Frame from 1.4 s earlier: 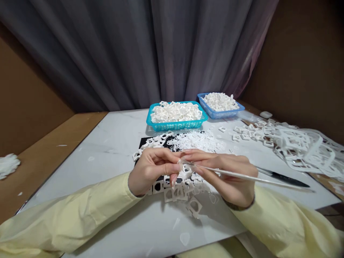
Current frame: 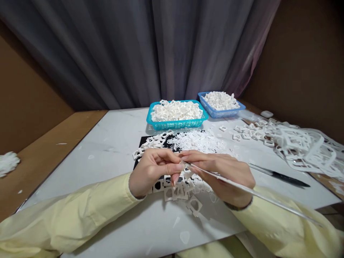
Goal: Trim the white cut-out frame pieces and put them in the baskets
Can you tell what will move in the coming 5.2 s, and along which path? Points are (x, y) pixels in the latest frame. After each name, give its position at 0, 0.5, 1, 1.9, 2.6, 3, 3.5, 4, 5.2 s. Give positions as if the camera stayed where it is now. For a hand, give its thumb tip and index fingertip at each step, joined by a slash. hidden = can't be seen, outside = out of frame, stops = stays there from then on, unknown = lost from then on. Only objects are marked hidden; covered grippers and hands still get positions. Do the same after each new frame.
white-handled craft knife: (236, 185) (251, 159) (240, 160) (254, 163) (258, 143) (260, 134) (187, 148) (183, 150) (183, 174)
white cut-out frame piece: (185, 171) (186, 164) (183, 151) (183, 152) (188, 98) hidden hidden hidden hidden
white cut-out frame piece: hidden hidden hidden hidden hidden hidden (172, 160) (160, 168) (147, 184)
left hand: (186, 167)/(183, 172) (184, 166)/(180, 169) (179, 158)/(181, 157) (180, 153)/(178, 151) (186, 102)/(187, 99) (202, 103)/(202, 99) (143, 184)/(129, 202) (147, 178)/(154, 164) (150, 174)/(151, 180)
right hand: (196, 172)/(189, 173) (205, 157)/(202, 160) (200, 159)/(195, 159) (209, 151)/(204, 150) (221, 129)/(216, 134) (229, 121)/(223, 124) (170, 162)/(176, 161) (165, 171)/(168, 170) (160, 185)/(154, 188)

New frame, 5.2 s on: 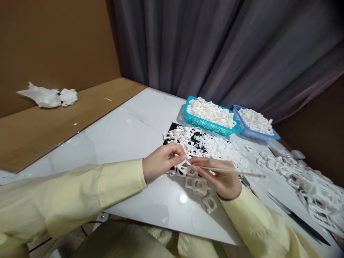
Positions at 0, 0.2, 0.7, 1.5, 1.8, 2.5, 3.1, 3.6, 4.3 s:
white-handled craft knife: (226, 171) (224, 171) (222, 169) (210, 164) (215, 165) (222, 92) (197, 123) (212, 205) (212, 207)
white cut-out frame piece: (184, 164) (184, 165) (182, 163) (183, 165) (185, 162) (200, 102) hidden hidden hidden
white cut-out frame piece: hidden hidden hidden hidden hidden hidden (185, 130) (179, 159) (184, 166)
left hand: (188, 157)/(185, 162) (189, 156)/(187, 162) (186, 157)/(184, 161) (187, 159)/(184, 162) (188, 156)/(182, 159) (176, 129)/(162, 140) (169, 123)/(156, 135) (186, 138)/(183, 152) (191, 158)/(185, 160)
right hand: (197, 170)/(192, 170) (196, 169)/(191, 169) (195, 168)/(191, 167) (187, 167)/(186, 176) (191, 169)/(189, 172) (200, 98)/(201, 101) (186, 128)/(185, 123) (195, 177)/(181, 173) (194, 179)/(188, 178)

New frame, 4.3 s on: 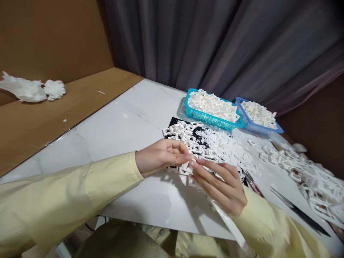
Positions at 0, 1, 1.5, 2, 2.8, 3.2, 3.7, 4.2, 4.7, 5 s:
white-handled craft knife: (219, 209) (221, 162) (234, 169) (224, 95) (216, 167) (218, 157) (230, 171) (232, 168) (231, 163) (220, 158)
white cut-out frame piece: (188, 166) (186, 163) (186, 163) (211, 94) hidden hidden hidden hidden hidden hidden
white cut-out frame piece: hidden hidden hidden (181, 168) (181, 168) (190, 163) (191, 169) (192, 161) (194, 161) (194, 165)
left hand: (197, 158)/(189, 160) (194, 159)/(188, 160) (194, 159)/(186, 162) (178, 129)/(169, 137) (184, 155)/(185, 151) (186, 167)/(190, 162) (190, 171)/(189, 167) (198, 169)/(188, 158) (193, 163)/(191, 164) (194, 165)/(192, 167)
right hand: (198, 178)/(192, 178) (195, 166)/(193, 170) (199, 167)/(194, 166) (210, 97)/(209, 102) (188, 175)/(184, 177) (198, 167)/(195, 168) (202, 184)/(195, 179) (199, 167)/(194, 166) (199, 161)/(198, 163) (196, 160)/(196, 166)

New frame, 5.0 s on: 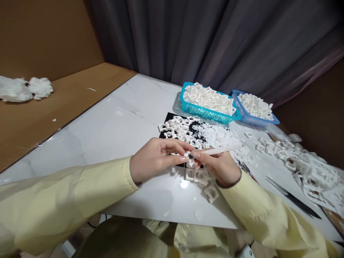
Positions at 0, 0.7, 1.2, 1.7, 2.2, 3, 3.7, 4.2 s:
white-handled craft knife: (216, 150) (224, 153) (233, 170) (231, 176) (223, 186) (227, 176) (226, 183) (212, 191)
right hand: (192, 154)/(192, 160) (196, 156)/(195, 155) (202, 163)/(196, 162) (201, 165)/(196, 165) (201, 169)/(192, 165) (200, 164)/(199, 165) (198, 167)/(199, 171) (198, 167)/(186, 159)

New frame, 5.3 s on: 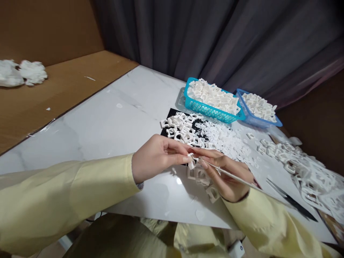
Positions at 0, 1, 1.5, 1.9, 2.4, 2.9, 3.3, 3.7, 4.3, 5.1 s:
white-handled craft knife: (232, 176) (235, 176) (240, 179) (230, 191) (243, 179) (242, 177) (238, 172) (236, 185) (227, 154) (231, 147)
white cut-out frame piece: (192, 161) (193, 163) (193, 163) (191, 163) (191, 163) (193, 148) (195, 148) (191, 152) (192, 154) (193, 148)
left hand: (194, 160)/(194, 164) (196, 163)/(197, 166) (195, 162)/(195, 166) (194, 161)/(193, 165) (193, 161)/(191, 165) (197, 153)/(196, 154) (198, 156)/(194, 150) (194, 154)/(192, 151) (193, 151)/(193, 155) (194, 148)/(192, 149)
right hand: (205, 167)/(202, 165) (207, 168)/(210, 172) (209, 169)/(210, 172) (203, 169)/(200, 174) (208, 165)/(208, 172) (209, 163)/(211, 169) (210, 159)/(211, 166) (209, 165)/(206, 170) (204, 152)/(210, 159) (208, 144)/(209, 148)

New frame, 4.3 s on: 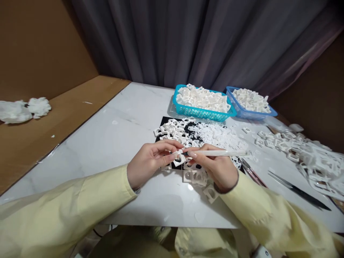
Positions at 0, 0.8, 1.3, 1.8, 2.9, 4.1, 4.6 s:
white-handled craft knife: (212, 153) (217, 146) (212, 150) (211, 150) (213, 149) (209, 179) (216, 161)
left hand: (181, 154)/(181, 159) (180, 152)/(178, 153) (176, 151)/(181, 146) (176, 152)/(176, 154) (178, 155)/(180, 159) (178, 155)/(180, 156) (181, 158)/(182, 158)
right hand: (191, 154)/(198, 160) (194, 147)/(197, 149) (186, 150)/(193, 158) (184, 149)/(191, 158) (186, 152)/(196, 160) (185, 159)/(183, 166) (192, 153)/(187, 156)

